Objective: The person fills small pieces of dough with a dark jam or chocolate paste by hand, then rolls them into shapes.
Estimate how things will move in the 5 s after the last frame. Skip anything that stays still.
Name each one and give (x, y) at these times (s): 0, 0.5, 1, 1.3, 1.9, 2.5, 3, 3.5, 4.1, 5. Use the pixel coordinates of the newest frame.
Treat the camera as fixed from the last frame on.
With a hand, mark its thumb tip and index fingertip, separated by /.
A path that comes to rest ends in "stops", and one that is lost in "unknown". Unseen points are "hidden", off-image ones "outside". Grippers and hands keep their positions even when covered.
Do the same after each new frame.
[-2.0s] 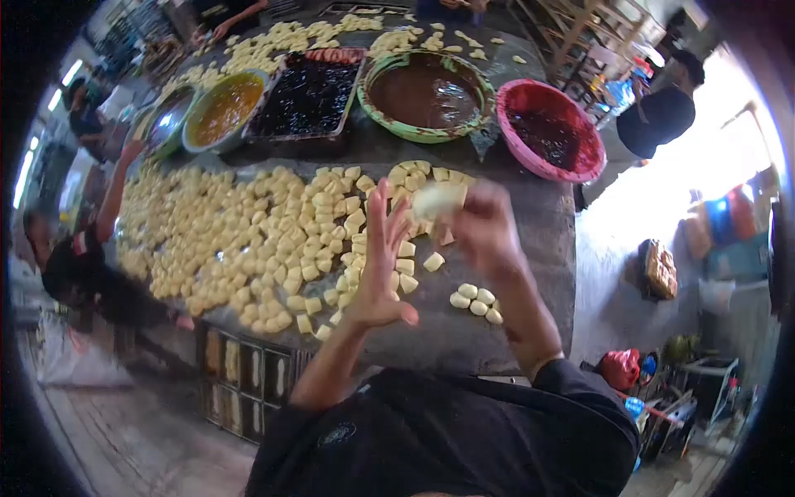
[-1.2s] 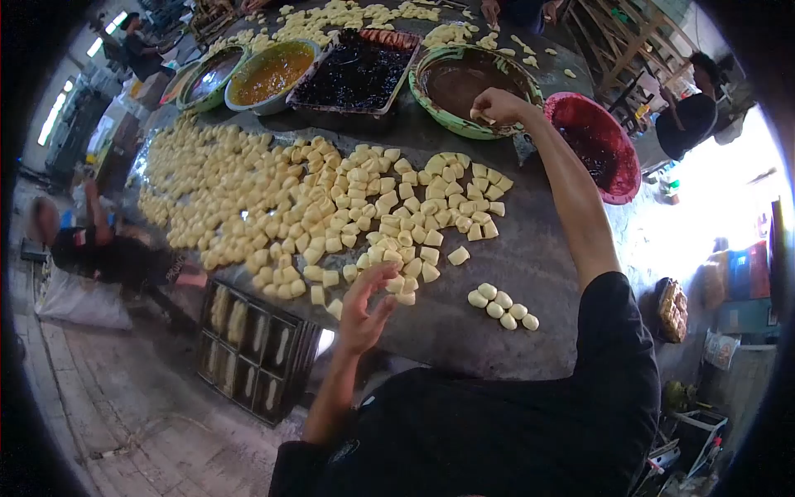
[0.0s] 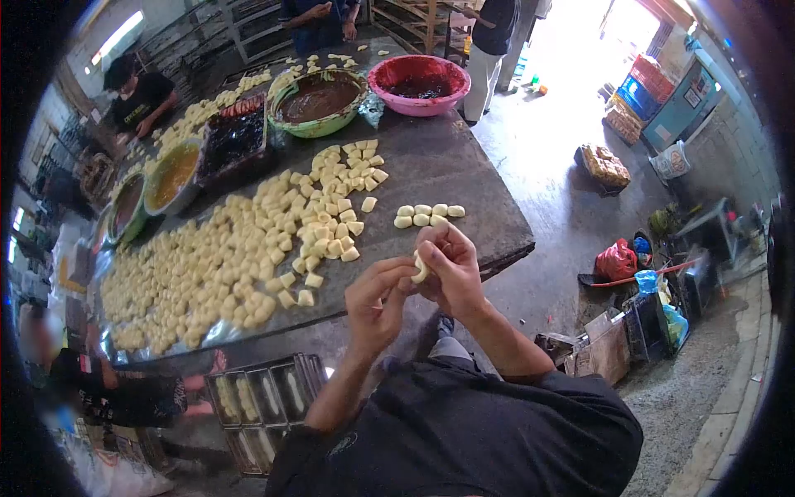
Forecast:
cluster of filled dough buns: (426, 215) (426, 215) (426, 215) (426, 215) (426, 215) (436, 210) (427, 214) (373, 227) (286, 396) (292, 392)
pale dough piece: (421, 265) (511, 216) (534, 189) (528, 180) (491, 221) (459, 211) (437, 214) (380, 218) (284, 393) hidden
left hand: (406, 279)/(412, 269) (504, 247)/(505, 219) (526, 185)/(525, 174) (518, 180)/(514, 168) (489, 219)/(483, 209) (427, 228)/(421, 197) (427, 225)/(424, 199) (376, 224)/(374, 235) (294, 396)/(283, 400) (252, 338)/(249, 334)
right hand: (427, 239)/(421, 248) (525, 201)/(516, 201) (535, 193)/(535, 181) (534, 177)/(528, 175) (494, 225)/(490, 220) (464, 219)/(461, 208) (437, 222)/(430, 201) (379, 224)/(372, 222) (290, 395)/(275, 399) (264, 280)/(260, 271)

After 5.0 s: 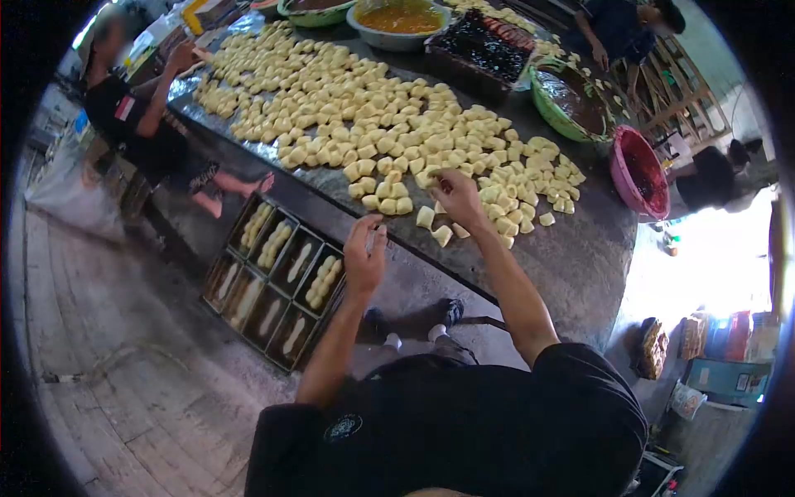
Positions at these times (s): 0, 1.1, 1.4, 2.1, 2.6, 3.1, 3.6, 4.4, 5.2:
pale dough piece: (429, 181) (585, 111) (560, 115) (566, 181) (531, 243) (547, 249) (571, 260) (556, 281) hidden
left hand: (381, 228)/(378, 219) (618, 232)/(593, 191) (593, 234)/(576, 210) (575, 183)/(574, 180) (557, 259)/(562, 233) (572, 255)/(575, 236) (597, 249)/(612, 245) (586, 272)/(588, 253) (579, 245)/(577, 220)
right hand: (433, 189)/(435, 177) (594, 115)/(592, 107) (573, 118)/(564, 113) (604, 183)/(590, 173) (565, 252)/(561, 246) (592, 257)/(600, 258) (614, 259)/(614, 255) (583, 279)/(580, 272) (557, 237)/(554, 229)

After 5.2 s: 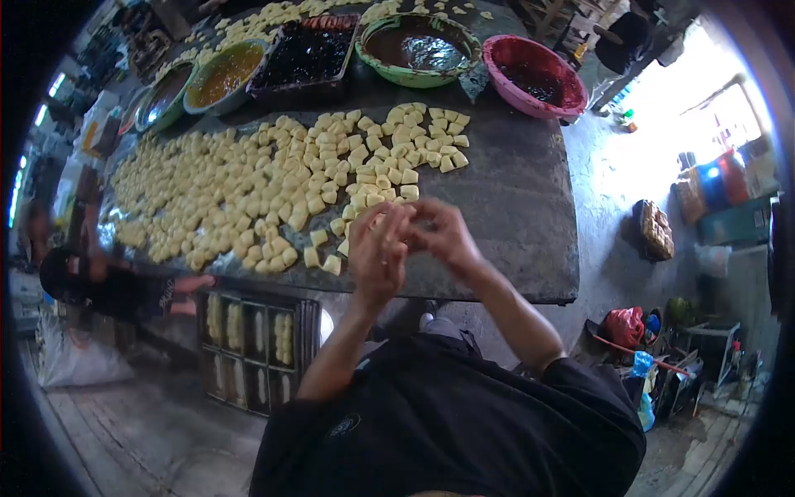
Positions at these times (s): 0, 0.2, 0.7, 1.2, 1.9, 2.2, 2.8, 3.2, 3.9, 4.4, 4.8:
pale dough piece: (397, 224) (408, 215) (440, 191) (406, 69) (381, 118) (349, 290) (341, 436) (344, 411) (421, 302) (450, 219) (440, 223)
pale dough piece: hidden hidden hidden hidden hidden (334, 326) (321, 402) (313, 457) (379, 309) (411, 234) (423, 242)
left hand: (404, 242)/(399, 209) (434, 302)/(433, 255) (451, 212)/(441, 108) (420, 195)/(422, 189) (347, 173)/(355, 163) (319, 301)/(328, 291) (333, 461)/(326, 457) (340, 447)/(327, 439) (405, 312)/(403, 300) (432, 223)/(426, 197) (403, 211)/(405, 190)
right hand: (401, 231)/(402, 220) (395, 275)/(391, 262) (467, 207)/(441, 187) (417, 65)/(406, 66) (392, 116)/(379, 115) (365, 313)/(347, 280) (329, 452)/(336, 446) (340, 440)/(342, 408) (416, 307)/(416, 296) (457, 223)/(451, 212) (424, 251)/(420, 235)

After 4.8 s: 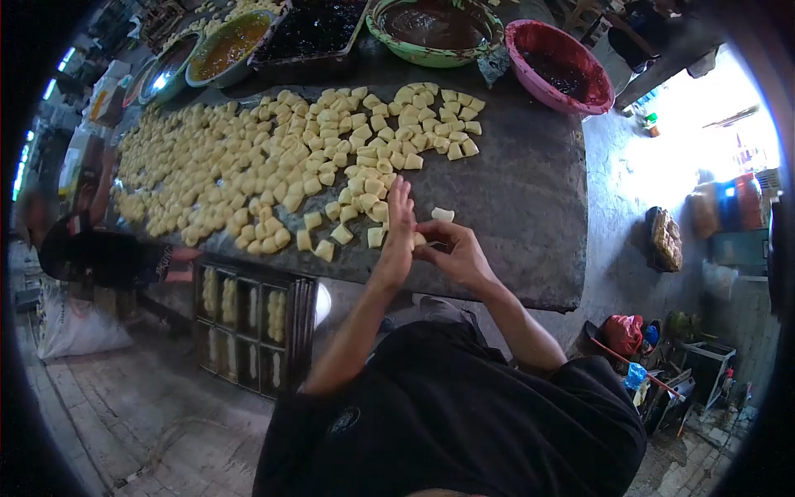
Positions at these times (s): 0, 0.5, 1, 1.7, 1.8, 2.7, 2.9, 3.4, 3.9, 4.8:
pale dough piece: (417, 240) (437, 206) (464, 159) (425, 46) (426, 41) (331, 394) (330, 419) (345, 450) (355, 425) (466, 250)
pale dough piece: hidden hidden hidden (359, 191) (360, 195) (310, 447) (311, 472) hidden hidden hidden
left hand: (396, 206)/(403, 181) (449, 370)/(458, 322) (473, 215)/(462, 151) (339, 167)/(350, 164) (346, 167)/(351, 161) (325, 444)/(304, 412) (331, 464)/(303, 448) (324, 484)/(319, 481) (351, 475)/(344, 477) (454, 251)/(462, 233)
right hand: (418, 249)/(415, 231) (423, 329)/(413, 322) (497, 168)/(469, 156) (435, 41)/(423, 40) (431, 41)/(426, 41) (339, 429)/(318, 430) (334, 462)/(319, 453) (326, 491)/(326, 482) (339, 450)/(334, 440) (472, 246)/(467, 235)

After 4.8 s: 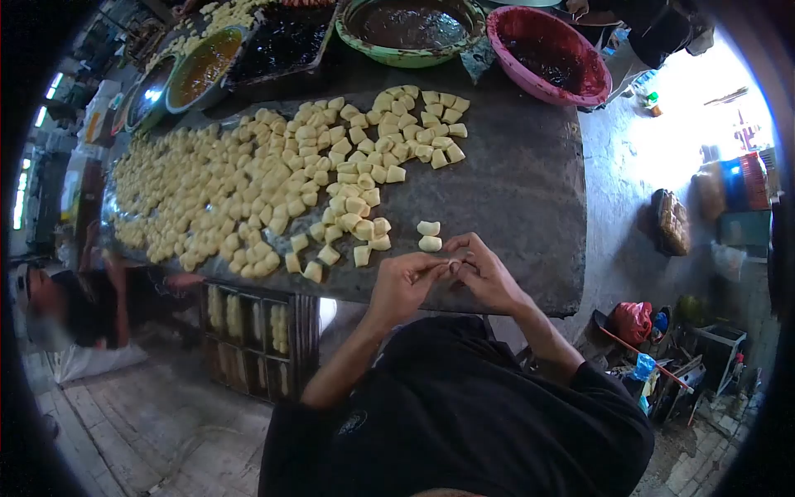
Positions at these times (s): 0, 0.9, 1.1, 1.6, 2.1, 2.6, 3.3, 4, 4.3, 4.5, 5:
pale dough piece: (452, 266) (450, 224) stops
pale dough piece: hidden hidden (362, 279) (387, 269) (420, 258) (398, 46) (355, 259) (370, 423) (366, 427) (371, 379) (414, 305)
pale dough piece: hidden hidden hidden hidden hidden (386, 167) (324, 333) (354, 493) (343, 485) (349, 461) (377, 352)
left hand: (435, 274)/(443, 254) (349, 344)/(373, 260) (294, 304)/(339, 220) (397, 345)/(405, 267) (457, 246)/(461, 189) (381, 162)/(383, 157) (322, 308)/(329, 292) (363, 483)/(356, 481) (354, 476)/(347, 472) (367, 452)/(348, 449) (404, 323)/(405, 318)
right hand: (453, 269)/(447, 257) (365, 303)/(363, 279) (357, 308)/(358, 298) (378, 292)/(378, 275) (482, 254)/(432, 243) (402, 44)/(396, 45) (354, 292)/(334, 283) (355, 469)/(361, 469) (365, 491)/(356, 485) (359, 433)/(358, 417) (415, 360)/(419, 345)

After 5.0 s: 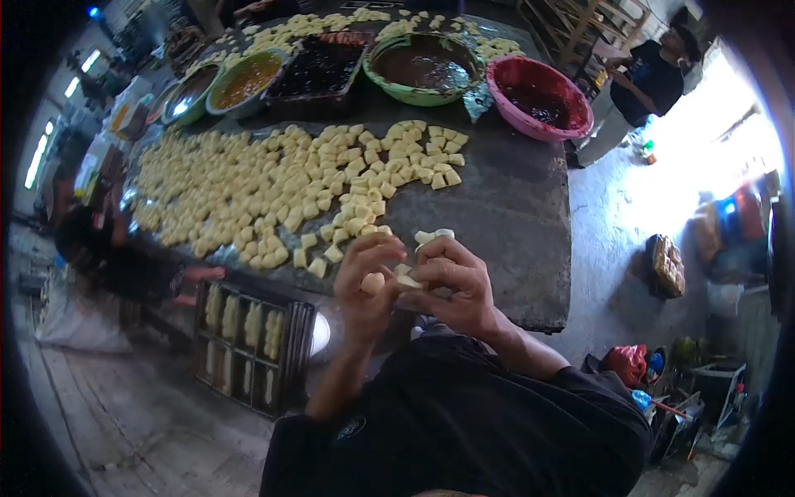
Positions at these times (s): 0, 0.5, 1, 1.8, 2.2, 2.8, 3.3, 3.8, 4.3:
pale dough piece: (407, 280) (456, 287) (445, 249) stops
pale dough piece: (373, 283) hidden hidden (463, 210) (417, 70) (389, 93) (376, 292) (378, 436) (412, 376)
left hand: (398, 259)/(399, 253) (449, 282)/(455, 272) (436, 230)/(427, 207) (493, 236)/(501, 178) (408, 199)/(387, 172) (367, 196)/(368, 184) (352, 293)/(366, 283) (370, 428)/(368, 424) (413, 397)/(418, 389)
right hand: (404, 295)/(409, 278) (463, 277)/(462, 273) (433, 269)/(433, 247) (522, 216)/(481, 200) (415, 71)/(414, 68) (396, 93)/(388, 93) (399, 312)/(388, 287) (381, 436)/(384, 429) (422, 358)/(418, 354)

